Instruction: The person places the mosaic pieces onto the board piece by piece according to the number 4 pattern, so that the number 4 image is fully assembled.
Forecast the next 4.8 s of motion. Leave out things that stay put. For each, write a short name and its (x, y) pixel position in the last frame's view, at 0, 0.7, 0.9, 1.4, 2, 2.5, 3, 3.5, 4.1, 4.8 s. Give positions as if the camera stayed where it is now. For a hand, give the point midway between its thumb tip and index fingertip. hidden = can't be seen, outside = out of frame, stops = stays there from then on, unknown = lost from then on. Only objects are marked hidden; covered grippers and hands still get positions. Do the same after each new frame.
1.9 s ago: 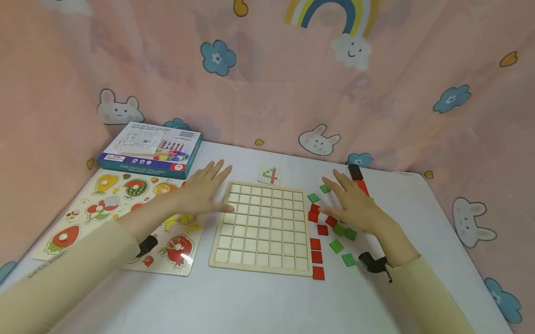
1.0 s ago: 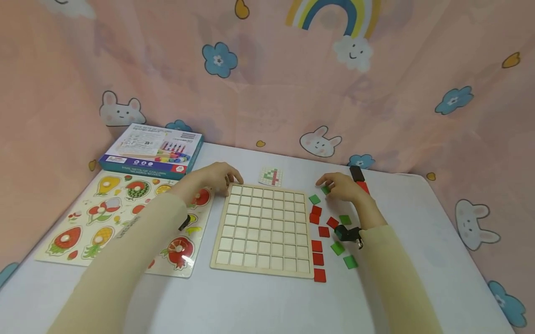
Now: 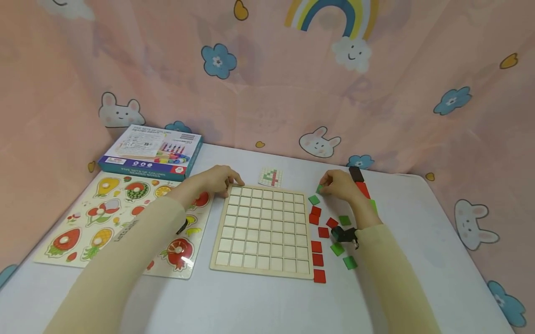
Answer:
green square tile: (320, 189) (279, 194) stops
green square tile: (314, 199) (314, 199) (314, 199) (314, 199) (314, 199) (313, 199) (312, 198) (313, 198) (278, 192) (267, 204)
right hand: (322, 187) (279, 191) (278, 193) (283, 189) (315, 196) (316, 199) (315, 197) (315, 198) (280, 193) (267, 203)

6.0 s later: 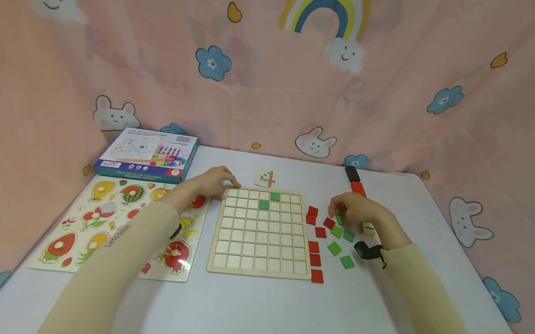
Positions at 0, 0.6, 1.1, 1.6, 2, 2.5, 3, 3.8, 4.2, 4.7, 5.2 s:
green square tile: (340, 219) (329, 205) (284, 197) (254, 210) (252, 213) stops
green square tile: (337, 232) (337, 232) (337, 232) (337, 232) (337, 232) (337, 232) (337, 232) (337, 230) (329, 224) (284, 210) (245, 215)
right hand: (341, 221) (330, 207) (285, 197) (254, 207) (251, 212) (261, 209) (319, 210) (337, 232) (331, 223) (284, 207) (245, 213)

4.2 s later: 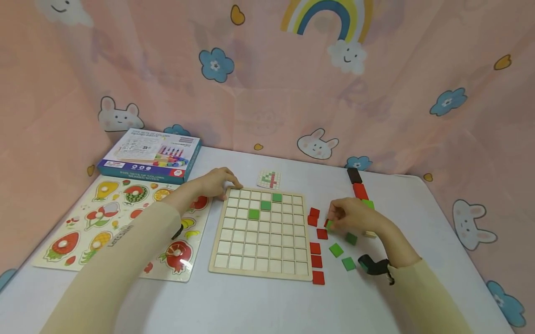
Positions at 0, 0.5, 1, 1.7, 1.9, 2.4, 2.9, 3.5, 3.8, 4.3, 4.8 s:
green square tile: (331, 225) (285, 211) (247, 216) (240, 225) stops
green square tile: (351, 238) (351, 238) (351, 238) (351, 238) (351, 238) (351, 238) (351, 238) (346, 238) (345, 237) (294, 222) (245, 227)
right hand: (332, 224) (286, 207) (247, 214) (240, 222) (241, 221) (286, 209) (338, 233) (346, 239) (344, 238) (295, 223) (246, 226)

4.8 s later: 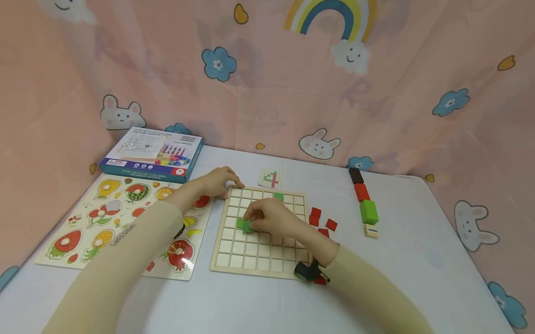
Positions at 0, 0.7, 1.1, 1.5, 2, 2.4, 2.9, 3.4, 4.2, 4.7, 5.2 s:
green square tile: (247, 226) (240, 235) stops
green square tile: (338, 249) (338, 249) (338, 249) (338, 249) (338, 249) (337, 248) (322, 232) (274, 226) (253, 237) stops
right hand: (248, 225) (240, 233) (242, 232) (291, 225) (338, 248) (338, 250) (322, 233) (275, 225) (254, 234) (276, 229) (339, 253)

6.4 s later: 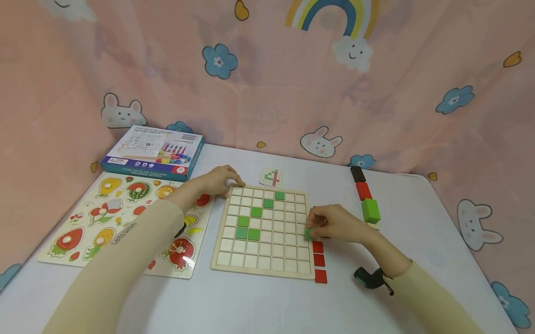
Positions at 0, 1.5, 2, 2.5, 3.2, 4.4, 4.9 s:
green square tile: (308, 235) (266, 236) stops
red square tile: (318, 211) (318, 211) (318, 211) (318, 211) (315, 197) (279, 205) (279, 205)
right hand: (310, 233) (274, 224) (313, 200) (319, 213) (316, 199) (281, 203) (312, 206)

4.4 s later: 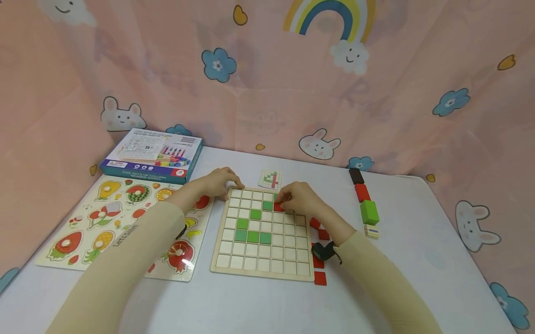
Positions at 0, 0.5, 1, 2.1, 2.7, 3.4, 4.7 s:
red square tile: (314, 224) (314, 224) (315, 222) (290, 211) (278, 217) stops
red square tile: (332, 225) (332, 225) (332, 225) (332, 225) (332, 225) (332, 225) (317, 211)
right hand: (280, 205) (311, 208) (316, 222) (289, 206) (279, 214) (320, 215) (319, 211)

